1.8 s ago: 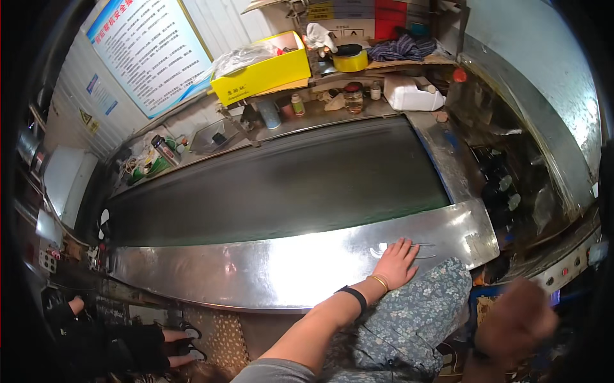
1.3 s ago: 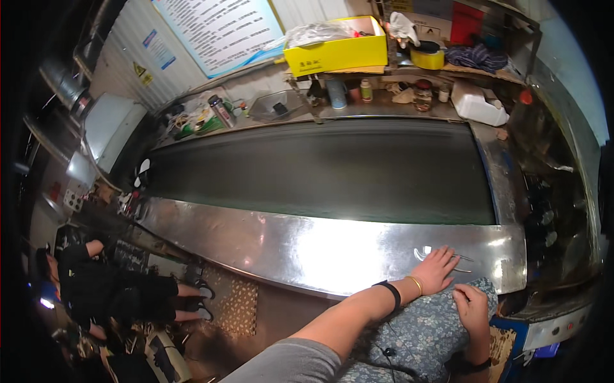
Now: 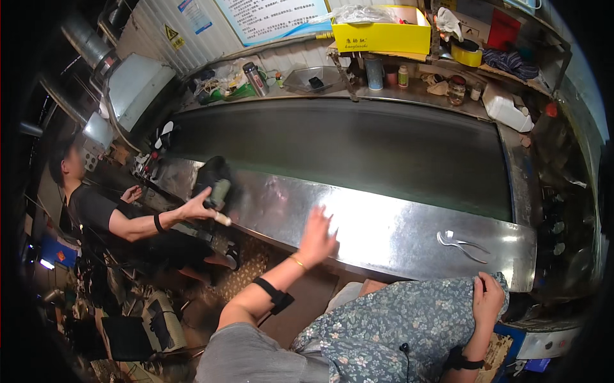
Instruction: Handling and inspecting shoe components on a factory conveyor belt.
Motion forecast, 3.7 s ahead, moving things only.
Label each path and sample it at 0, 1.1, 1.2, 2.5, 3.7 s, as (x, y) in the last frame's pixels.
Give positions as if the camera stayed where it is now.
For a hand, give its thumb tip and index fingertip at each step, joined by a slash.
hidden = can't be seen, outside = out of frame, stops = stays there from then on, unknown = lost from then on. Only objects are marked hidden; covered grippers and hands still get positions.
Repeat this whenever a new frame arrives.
black ankle boot with white insole: (213, 182) (406, 261) (420, 269) (486, 361) (484, 345)
left hand: (334, 233)/(332, 214) (373, 282)/(375, 253) (378, 295)/(381, 263) (476, 330)/(495, 296) (459, 300)/(465, 301)
right hand: (480, 279)/(483, 275) (479, 291)/(496, 269) (478, 285)/(500, 259) (467, 338)/(480, 334) (452, 349)/(478, 339)

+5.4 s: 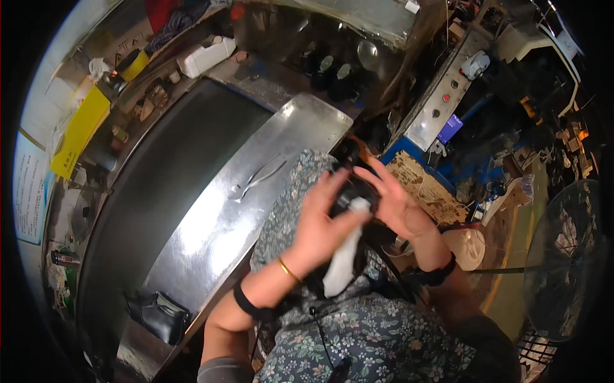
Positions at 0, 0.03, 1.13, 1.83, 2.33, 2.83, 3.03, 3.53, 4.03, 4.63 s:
black ankle boot with white insole: (347, 239) (362, 235) hidden hidden hidden (290, 66) stops
black ankle boot with white insole: (160, 317) (160, 317) (160, 317) (160, 317) (163, 305) (197, 256) (262, 243) (332, 241) (347, 239) (347, 237)
left hand: (364, 217)/(348, 172) (381, 234)/(367, 183) (288, 184)/(271, 167) (244, 230)/(224, 215) (189, 304)/(168, 297) (201, 310)/(191, 294) (262, 285)/(246, 259) (328, 216)/(305, 172) (338, 204)/(324, 175) (339, 200)/(323, 174)
right hand: (386, 211)/(366, 167) (399, 199)/(372, 168) (280, 89)/(280, 84) (317, 210)/(312, 205) (320, 205)/(315, 200) (283, 221)/(278, 208) (267, 200)/(266, 169) (318, 206)/(312, 183) (383, 202)/(359, 210) (362, 223)/(353, 213)

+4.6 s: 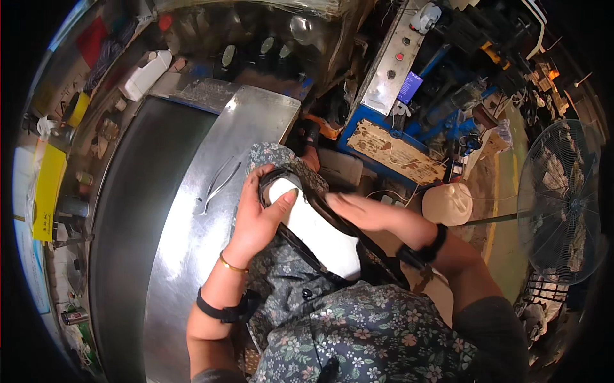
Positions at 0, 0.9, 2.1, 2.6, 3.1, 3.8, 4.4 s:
black ankle boot with white insole: (315, 228) (282, 227) (285, 237) (350, 238) (290, 128) (234, 59) (234, 59)
left hand: (294, 193)/(273, 168) (256, 229)/(251, 214) (304, 224)/(279, 163) (329, 232)/(326, 195) (240, 189)/(222, 176) (246, 190)/(230, 175) (241, 189)/(223, 174)
right hand: (325, 210)/(316, 201) (301, 242)/(309, 202) (299, 203)/(280, 165) (410, 208)/(382, 193) (348, 121)/(340, 116) (241, 81)/(248, 67) (255, 129)/(256, 112)

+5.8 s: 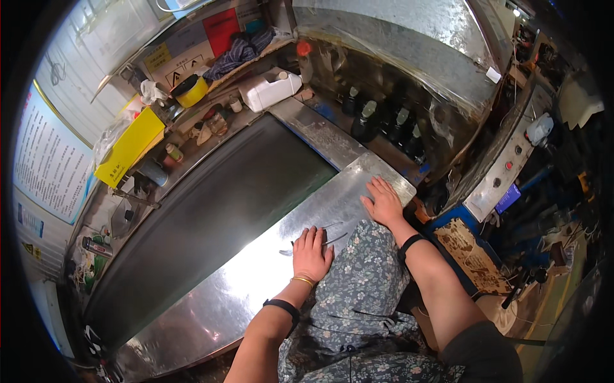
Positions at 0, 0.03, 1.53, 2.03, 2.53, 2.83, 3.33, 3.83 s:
left hand: (329, 248)/(318, 229) (329, 248)/(318, 229) (338, 245)/(324, 226) (339, 245)/(326, 226) (339, 245)/(327, 224) (282, 272)/(268, 253) (264, 280)/(245, 267) (262, 280)/(243, 267)
right hand: (363, 198)/(367, 183) (363, 198)/(367, 183) (377, 187)/(380, 172) stops

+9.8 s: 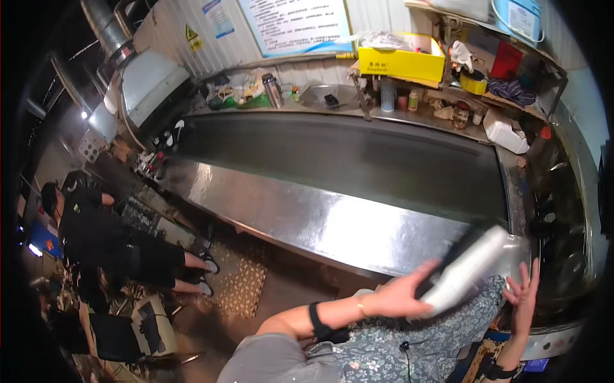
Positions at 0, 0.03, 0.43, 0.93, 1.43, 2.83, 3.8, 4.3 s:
black ankle boot with white insole: (460, 271) (476, 282) (475, 338) (467, 348) (461, 342) (467, 319) (458, 324) (467, 324)
left hand: (417, 303)/(418, 260) (430, 318)/(440, 270) (480, 333)/(498, 289) (482, 326)/(506, 294) (475, 324)/(491, 300) (461, 308)/(467, 290) (490, 296)/(498, 285) (488, 314)/(499, 284)
right hand: (525, 292)/(532, 274) (531, 288)/(541, 267) (501, 314)/(505, 299) (480, 343)/(493, 332) (472, 339)/(470, 332) (458, 332)/(478, 323) (499, 303)/(496, 284) (479, 318)/(506, 295)

